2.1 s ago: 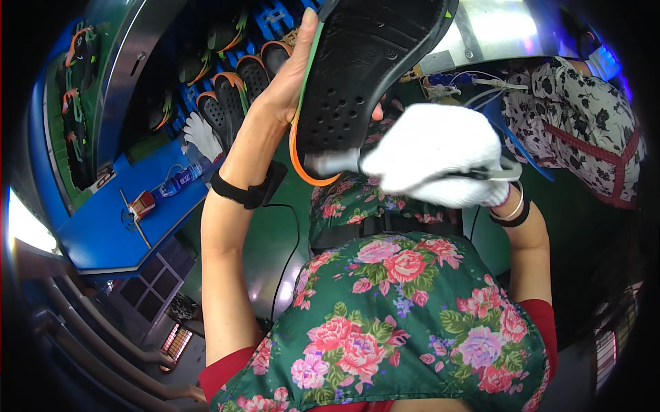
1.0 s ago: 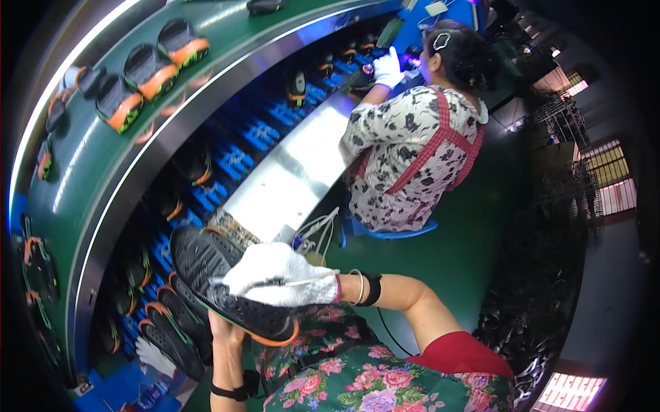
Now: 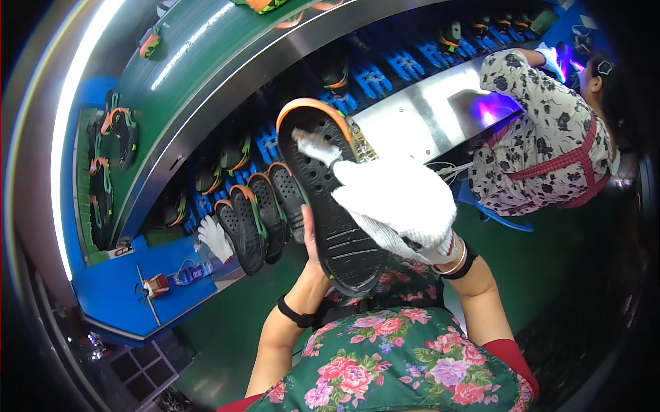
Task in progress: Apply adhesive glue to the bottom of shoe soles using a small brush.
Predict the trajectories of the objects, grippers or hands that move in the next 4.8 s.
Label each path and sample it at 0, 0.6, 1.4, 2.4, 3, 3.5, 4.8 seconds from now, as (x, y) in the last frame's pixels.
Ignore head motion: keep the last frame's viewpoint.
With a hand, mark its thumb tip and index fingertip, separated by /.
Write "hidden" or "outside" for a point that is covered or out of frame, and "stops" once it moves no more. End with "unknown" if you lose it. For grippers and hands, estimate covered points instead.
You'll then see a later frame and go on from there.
small glue brush with tube: (342, 167) (308, 206) (318, 207) (334, 243) (334, 243) (330, 259) (387, 202)
black sole with orange and green trim: (330, 196) (310, 186) (274, 171) (284, 170) (312, 185) (323, 184) (220, 208)
left hand: (292, 204)/(346, 178) (289, 199)/(350, 177) (252, 184)/(300, 142) (249, 175)/(317, 142) (261, 169)/(328, 157) (280, 173)/(306, 170) (202, 231)/(231, 188)
right hand: (358, 208)/(341, 191) (333, 235)/(316, 219) (333, 241)/(317, 228) (345, 268)/(333, 265) (353, 270)/(340, 263) (353, 279)/(340, 277) (406, 205)/(404, 194)

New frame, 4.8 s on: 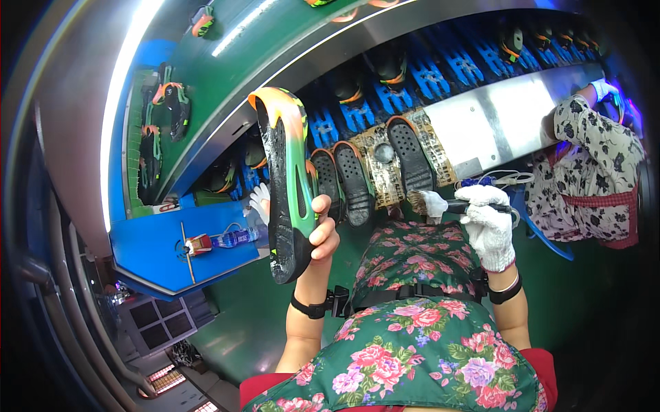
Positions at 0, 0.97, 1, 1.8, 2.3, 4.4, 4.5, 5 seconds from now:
small glue brush with tube: (454, 207) (442, 198) (442, 198) (472, 217) (468, 190) (365, 196) (384, 172) (382, 209)
black sole with orange and green trim: (287, 183) (198, 75) stops
left hand: (262, 203)/(301, 165) (218, 71)/(233, 58) (240, 51)/(243, 41) outside (311, 33)/(303, 27) unknown
right hand: (472, 214)/(472, 202) (452, 200)/(448, 186) (452, 200)/(448, 186) (480, 220)/(477, 212) (478, 196)/(477, 184) (392, 224)/(377, 206) (400, 219)/(389, 200) (390, 235)/(379, 223)

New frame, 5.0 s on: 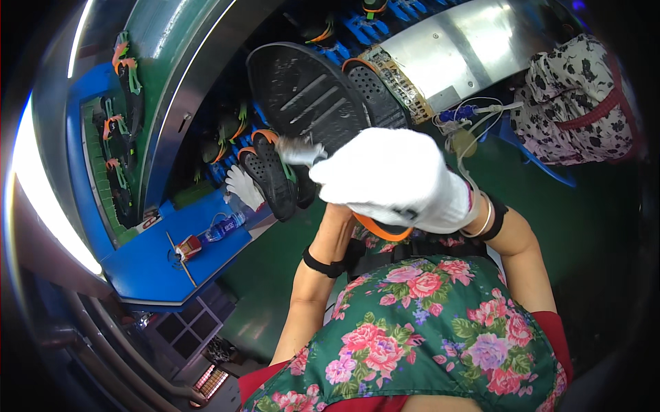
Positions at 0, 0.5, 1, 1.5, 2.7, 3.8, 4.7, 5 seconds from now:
small glue brush with tube: (332, 163) (347, 117) (344, 149) (360, 136) (378, 164) (394, 176) (399, 190) (392, 195)
black sole with orange and green trim: hidden hidden hidden (335, 123) (309, 108) (311, 98) (303, 100) (303, 99)
right hand: (352, 191)/(331, 180) (353, 166)/(335, 146) (371, 167)/(356, 146) (375, 180)/(357, 167) (392, 196)/(383, 183) (407, 200)/(402, 191) (414, 211)/(408, 204) (405, 224)/(397, 219)

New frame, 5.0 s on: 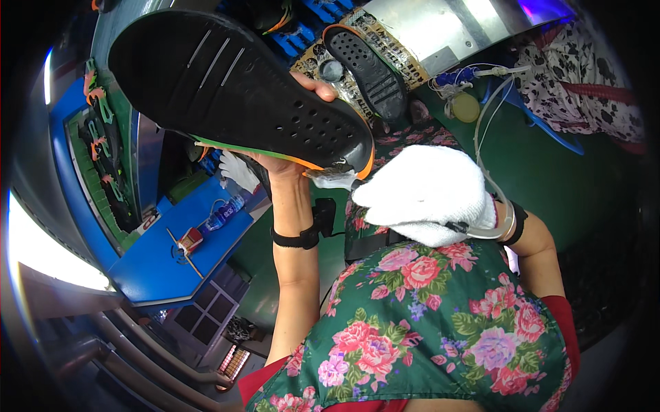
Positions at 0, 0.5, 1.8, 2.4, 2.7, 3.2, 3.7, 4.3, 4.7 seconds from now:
small glue brush with tube: (366, 186) (366, 188) (377, 208) (380, 184) (378, 135) (388, 123) (371, 102) (287, 108) (311, 83)
black sole with orange and green trim: (242, 95) (250, 93) (321, 93) (375, 90) (331, 92) (346, 105) (330, 95) (340, 93) (316, 92)
left hand: (213, 147)/(298, 83) (214, 141)/(304, 78) (236, 102)/(353, 65) (331, 55)/(373, 75) (274, 107)/(314, 95) (336, 131)/(353, 106) (280, 126)/(342, 71) (314, 116)/(367, 84) (286, 114)/(331, 70)
right hand: (385, 217)/(371, 216) (386, 213)/(379, 211) (401, 223)/(389, 226) (406, 203)/(389, 204) (372, 160)/(364, 149) (398, 156)/(383, 148) (396, 149)/(378, 122) (346, 153)/(299, 136) (357, 129)/(321, 108)

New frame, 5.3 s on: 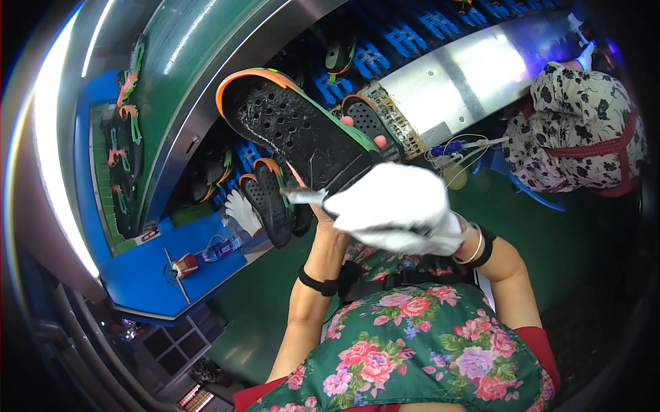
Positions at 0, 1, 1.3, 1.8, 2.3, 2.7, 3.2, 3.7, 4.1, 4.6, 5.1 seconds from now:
small glue brush with tube: (335, 201) (364, 227) (369, 236) (372, 207) (371, 241) (383, 170) (375, 224) (435, 163) (402, 167) (439, 155) (447, 159)
black sole with orange and green trim: (301, 136) (292, 139) (300, 138) (342, 142) (362, 139) (354, 151) (322, 154) (230, 164) (145, 93) stops
black sole with orange and green trim: outside outside outside outside outside outside outside outside outside outside (238, 36)
left hand: (286, 159)/(339, 117) (259, 156)/(329, 101) (260, 156)/(337, 106) (278, 138)/(356, 118) (304, 135)/(342, 124) (313, 155)/(357, 138) (282, 163)/(346, 144) (199, 209)/(240, 145) (132, 147)/(158, 107) outside (246, 106)/(209, 90)
right hand: (358, 218)/(342, 202) (382, 236)/(374, 230) (389, 246)/(378, 241) (394, 241)/(377, 234) (391, 250)/(378, 244) (392, 177)/(387, 170) (395, 221)/(386, 211) (450, 166)/(449, 154) (418, 168)/(408, 154) (455, 159)/(447, 145) (464, 167)/(458, 149)

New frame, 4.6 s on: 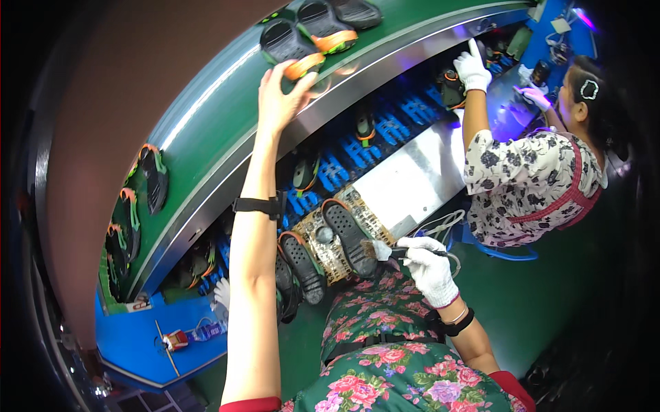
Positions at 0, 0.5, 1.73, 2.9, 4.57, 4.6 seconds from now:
small glue brush with tube: (400, 252) (402, 259) (323, 270) (334, 275) (344, 297) (344, 300)
black sole with orange and green trim: (291, 47) (243, 171) (342, 264) (319, 265) (300, 257) (301, 257)
left hand: (308, 78)/(288, 65) (247, 219)/(216, 198) (295, 273)/(345, 245) (287, 278)/(336, 260) (274, 278)/(323, 246) (274, 279)/(323, 246)
right hand: (413, 254)/(407, 244) (416, 263)/(410, 251) (347, 288)/(329, 274) (343, 306)/(331, 297) (355, 317)/(346, 311) (355, 319)/(346, 313)

